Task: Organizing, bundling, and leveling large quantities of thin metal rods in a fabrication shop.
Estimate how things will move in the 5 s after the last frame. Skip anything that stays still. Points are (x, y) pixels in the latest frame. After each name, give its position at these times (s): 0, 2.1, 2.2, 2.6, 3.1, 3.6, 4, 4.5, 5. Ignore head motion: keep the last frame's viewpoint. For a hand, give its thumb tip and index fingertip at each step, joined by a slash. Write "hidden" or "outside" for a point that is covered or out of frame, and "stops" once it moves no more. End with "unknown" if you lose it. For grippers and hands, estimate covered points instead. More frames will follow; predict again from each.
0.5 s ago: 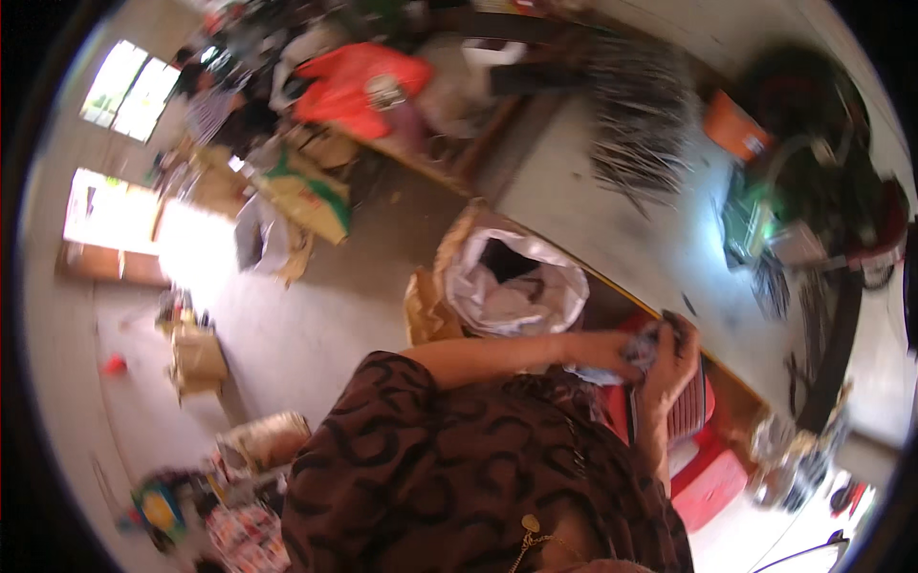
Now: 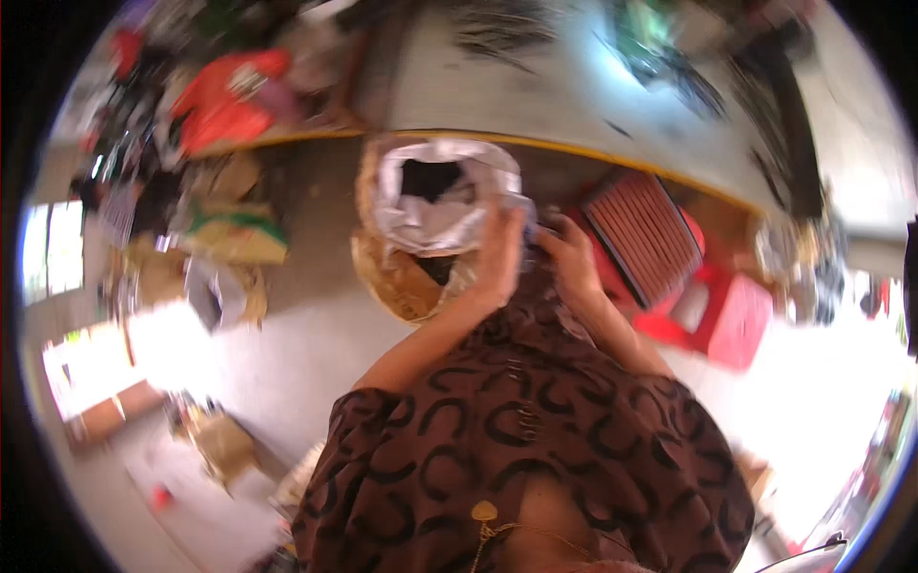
blue-grey cloth rag: (525, 226) (767, 302) (773, 287) (778, 268) (789, 178) hidden hidden hidden hidden
red plastic stool: (631, 286) (631, 286) (631, 286) (631, 286) (631, 286) (631, 286) (631, 286) (680, 246) (664, 254)
left hand: (528, 217)/(523, 194) (771, 286)/(753, 293) (772, 281)/(759, 279) (783, 266)/(775, 262) (728, 254)/(717, 253) (654, 292)/(637, 291) (607, 240)/(570, 244) (608, 224)/(569, 219) (616, 244)/(581, 249)
right hand: (538, 226)/(534, 220) (770, 309)/(776, 304) (777, 291)/(787, 277) (779, 274)/(777, 267) (787, 168)/(781, 173) (760, 231)/(755, 225) (698, 275)/(698, 271) (699, 249)/(701, 240) (694, 235)/(689, 227)

